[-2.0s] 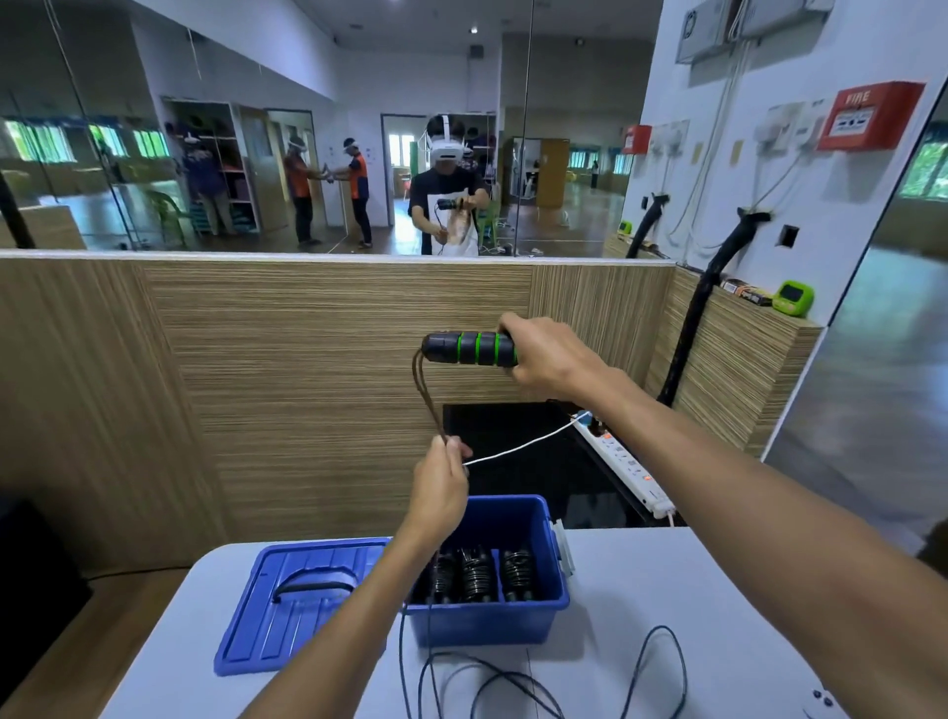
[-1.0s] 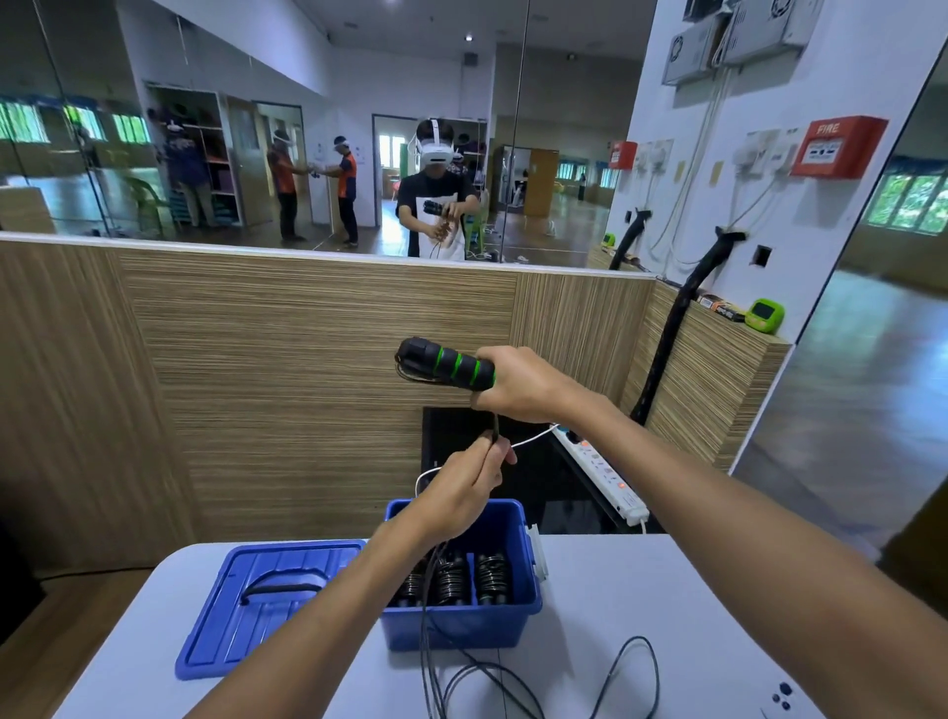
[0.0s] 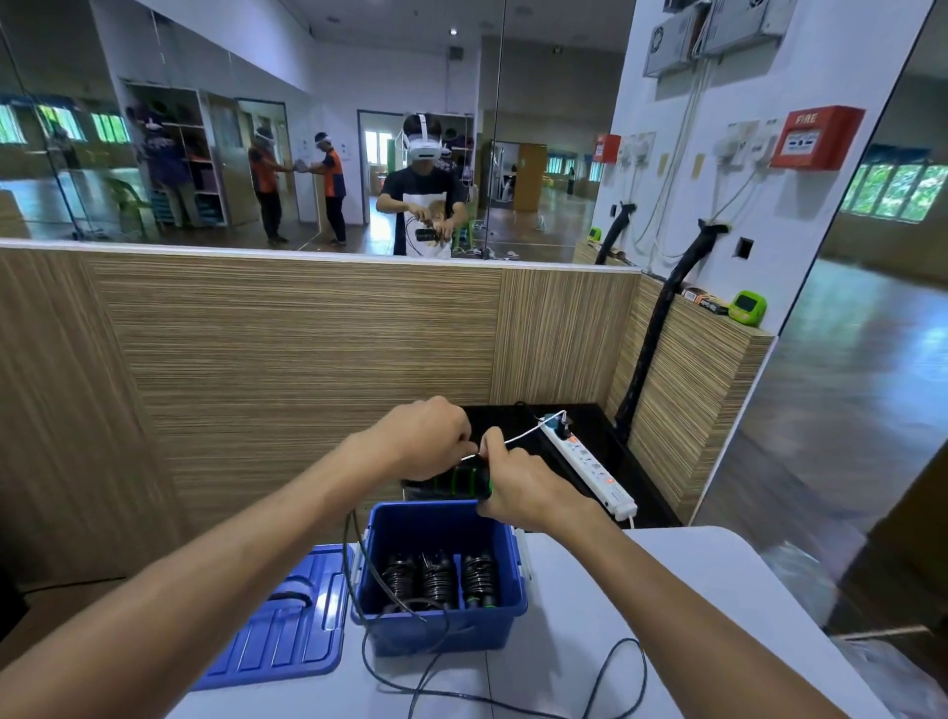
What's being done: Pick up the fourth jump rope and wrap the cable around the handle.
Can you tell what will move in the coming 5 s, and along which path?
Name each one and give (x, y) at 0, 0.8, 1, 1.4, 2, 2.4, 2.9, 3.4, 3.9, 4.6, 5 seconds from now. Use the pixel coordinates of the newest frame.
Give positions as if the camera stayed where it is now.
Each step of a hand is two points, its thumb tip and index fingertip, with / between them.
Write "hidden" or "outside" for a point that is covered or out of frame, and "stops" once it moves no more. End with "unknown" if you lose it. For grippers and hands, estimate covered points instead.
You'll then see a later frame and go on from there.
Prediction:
black jump rope with green-striped handles: (456, 480) (459, 512) (463, 510) (449, 495) (445, 491) (449, 478) (452, 537) (435, 562) (437, 553) (469, 493) (463, 477)
left hand: (482, 439)/(454, 455) (471, 482)/(464, 499) (469, 494)/(474, 486) (487, 521)/(490, 545) (479, 494)/(497, 527) (472, 530)/(480, 560) unknown
right hand: (481, 504)/(483, 456) (479, 528)/(478, 489) (476, 513)/(478, 490) (484, 509)/(480, 490) (482, 503)/(470, 479) (473, 503)/(451, 440) (478, 557)/(433, 511) (443, 585)/(453, 525) (439, 560)/(462, 515) (459, 509)/(467, 466) (474, 507)/(483, 452)

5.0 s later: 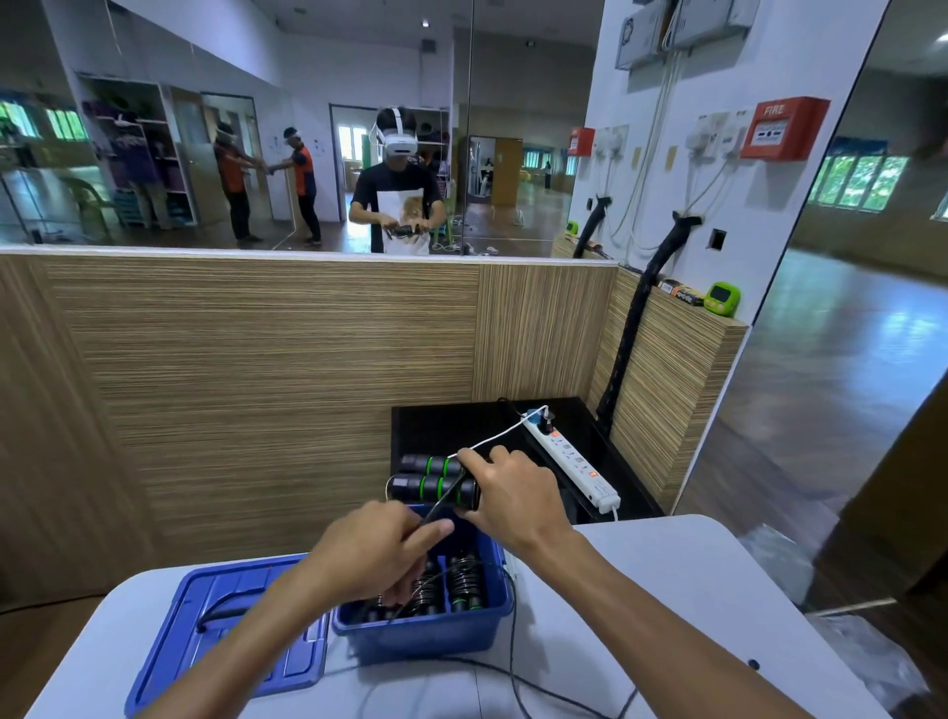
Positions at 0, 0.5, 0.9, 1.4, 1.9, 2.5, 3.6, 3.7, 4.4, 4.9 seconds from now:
black jump rope with green-striped handles: (441, 480) (456, 506) (444, 537) (437, 493) (438, 491) (441, 491) (444, 579) (446, 579) (478, 523) (480, 460)
left hand: (457, 517)/(415, 561) (467, 463)/(442, 485) (469, 462)/(445, 489) (459, 515)/(455, 519) (442, 503)/(466, 538) (460, 547)/(462, 588) (458, 509)/(445, 506) (464, 497)/(452, 505) (455, 511)/(462, 499) (479, 466)/(470, 483)
right hand: (454, 510)/(462, 453) (440, 519)/(463, 475) (413, 562)/(466, 456) (455, 517)/(467, 464) (441, 519)/(465, 462) (455, 516)/(469, 483) (437, 624)/(476, 560) (436, 615)/(473, 550) (445, 549)/(468, 486) (479, 497)/(499, 437)

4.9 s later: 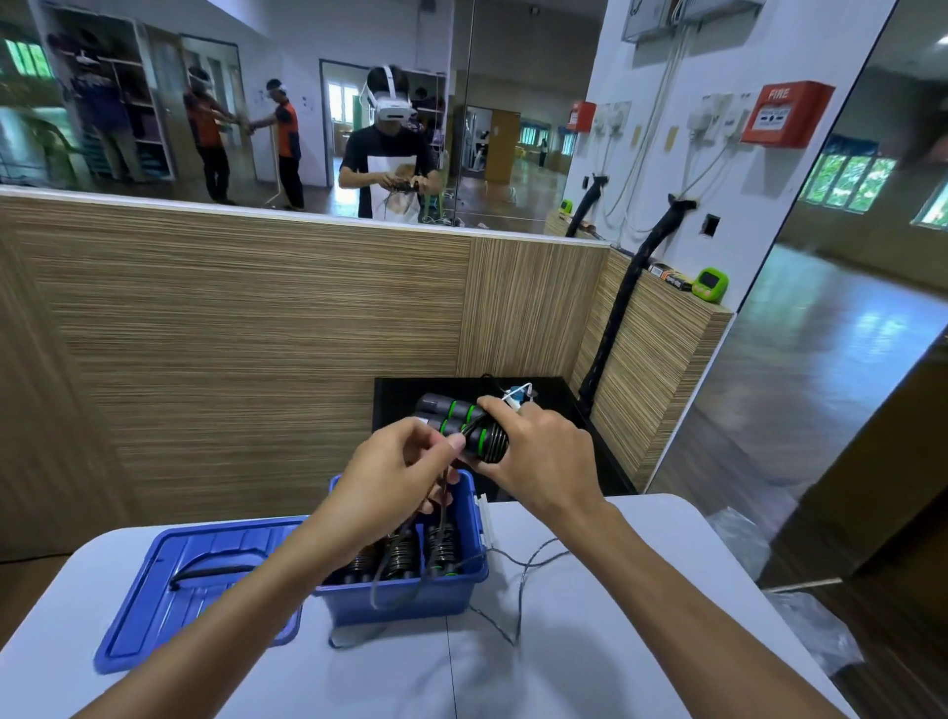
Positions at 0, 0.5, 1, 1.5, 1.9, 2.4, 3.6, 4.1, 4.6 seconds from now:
black jump rope with green-striped handles: (465, 428) (451, 430) (450, 431) (444, 439) (437, 458) (436, 469) (428, 547) (456, 484) (448, 453)
left hand: (464, 433)/(454, 450) (467, 446)/(489, 477) (470, 439)/(489, 464) (472, 462)/(468, 503) (455, 493)/(447, 534) (454, 523)/(462, 543) (428, 480)/(423, 473) (447, 480)/(443, 470) (457, 462)/(473, 520)
right hand: (461, 465)/(484, 408) (493, 475)/(481, 412) (477, 471)/(481, 412) (463, 467)/(482, 422) (449, 479)/(469, 439) (455, 497)/(461, 451) (416, 578)/(451, 526) (435, 500)/(443, 441) (448, 482)/(456, 410)

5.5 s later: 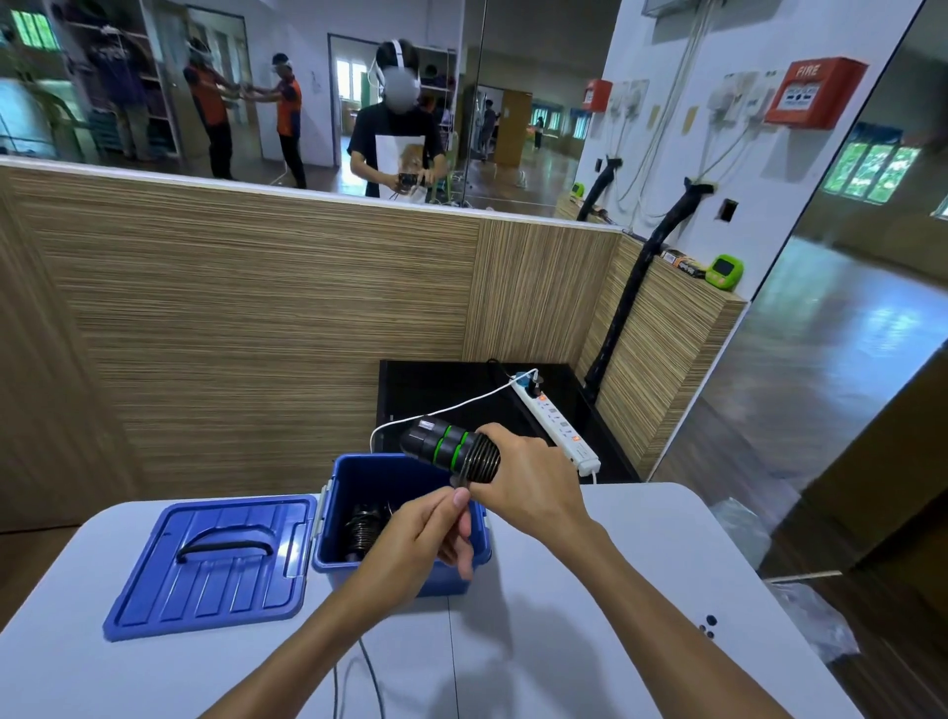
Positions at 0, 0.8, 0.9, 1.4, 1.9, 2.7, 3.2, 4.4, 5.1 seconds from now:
black jump rope with green-striped handles: (456, 449) (440, 497) (435, 505) (425, 505) (463, 437) (459, 438) (465, 447) (433, 552) (464, 494)
left hand: (462, 494)/(466, 538) (430, 481)/(435, 480) (431, 469)/(433, 462) (435, 446)/(418, 447) (446, 437)/(439, 433) (444, 441)/(461, 493) (462, 469)/(464, 511) (424, 505)/(406, 499) (443, 489)/(448, 481)
right hand: (457, 475)/(474, 428) (428, 552)/(441, 494) (419, 559)/(436, 494) (410, 540)/(432, 460) (445, 460)/(469, 393) (457, 463)/(480, 398) (454, 471)/(492, 426) (421, 593)/(444, 540) (447, 516)/(451, 449)

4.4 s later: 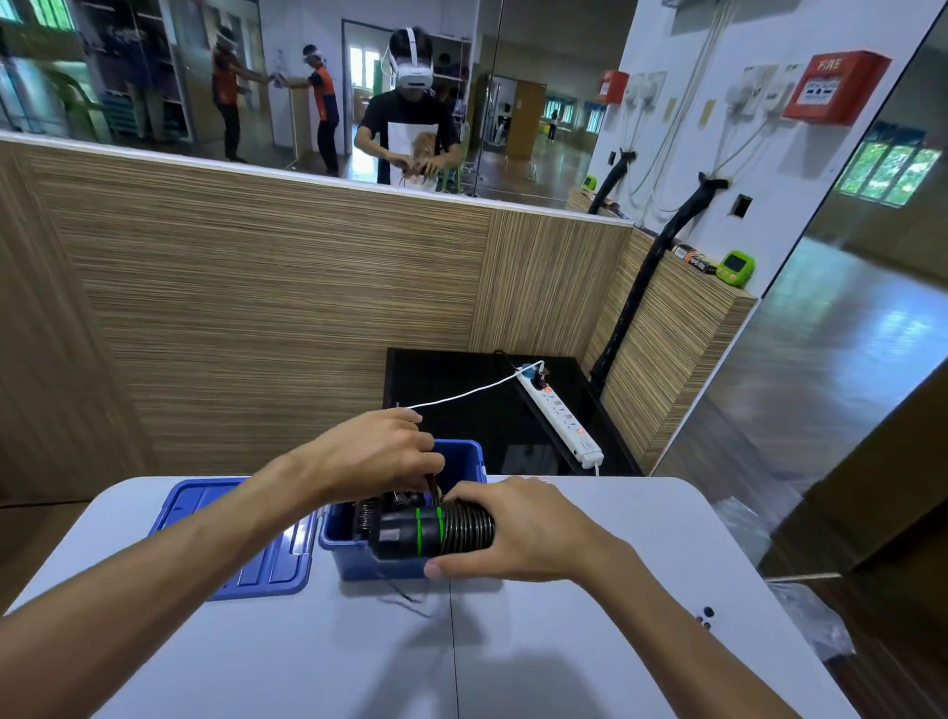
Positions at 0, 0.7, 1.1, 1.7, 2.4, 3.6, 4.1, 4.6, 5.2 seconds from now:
black jump rope with green-striped handles: (438, 529) (471, 475) (463, 453) (472, 451) (455, 471) (460, 508) (471, 462) stops
left hand: (430, 484)/(414, 478) (450, 469)/(455, 461) (454, 473)/(452, 467) (457, 469)/(471, 506) (439, 514)/(442, 519) (443, 476)/(443, 481) (440, 460)/(449, 443) (445, 462)/(457, 459) (454, 482)/(455, 497)
right hand: (427, 566)/(450, 518) (453, 496)/(458, 431) (443, 477)/(463, 417) (465, 474)/(483, 420) (442, 513)/(447, 452) (441, 531)/(454, 463) (445, 481)/(470, 424) (454, 471)/(480, 418) (455, 475)/(486, 421)

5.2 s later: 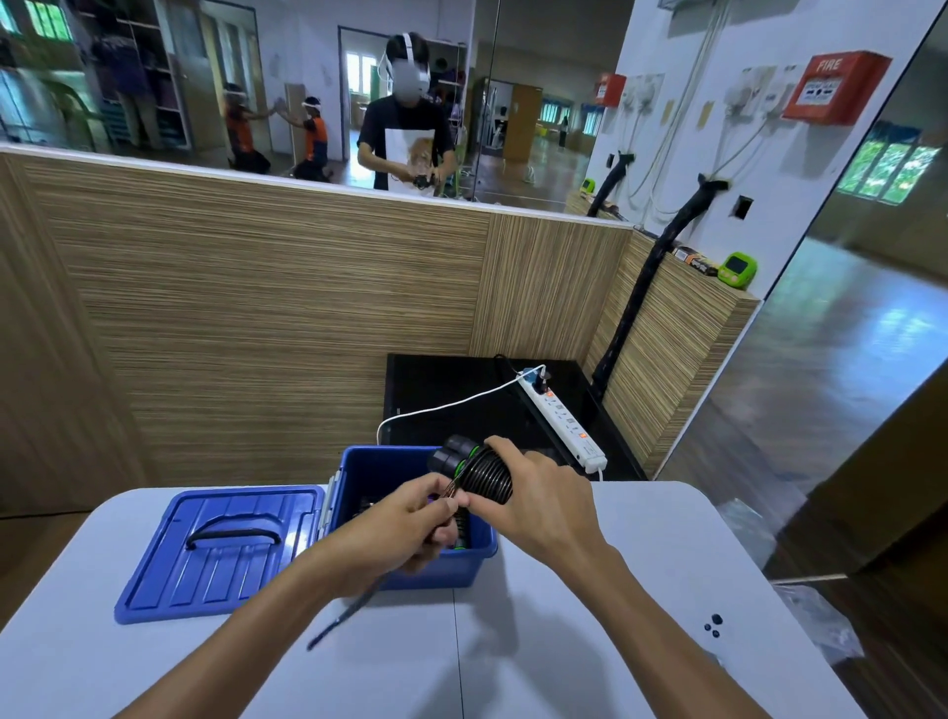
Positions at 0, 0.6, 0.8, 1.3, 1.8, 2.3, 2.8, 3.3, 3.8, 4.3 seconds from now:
black jump rope with green-striped handles: (474, 467) (486, 470) (482, 474) (446, 523) (446, 542) (466, 492) (473, 495) (469, 500) (467, 500) (464, 506)
left hand: (458, 495)/(459, 510) (450, 487)/(469, 519) (448, 499)/(451, 531) (415, 534)/(431, 539) (409, 510)/(405, 493) (431, 473)/(448, 455) (444, 484)/(453, 469) (443, 483)/(456, 463) (441, 482)/(448, 483) (440, 481)/(449, 484)
right hand: (458, 487)/(489, 431) (470, 487)/(498, 440) (464, 492)/(490, 446) (436, 564)/(435, 489) (431, 575)/(441, 503) (440, 519)/(465, 454) (445, 519)/(471, 455) (443, 523)/(474, 468) (441, 522)/(463, 463) (439, 522)/(455, 464)

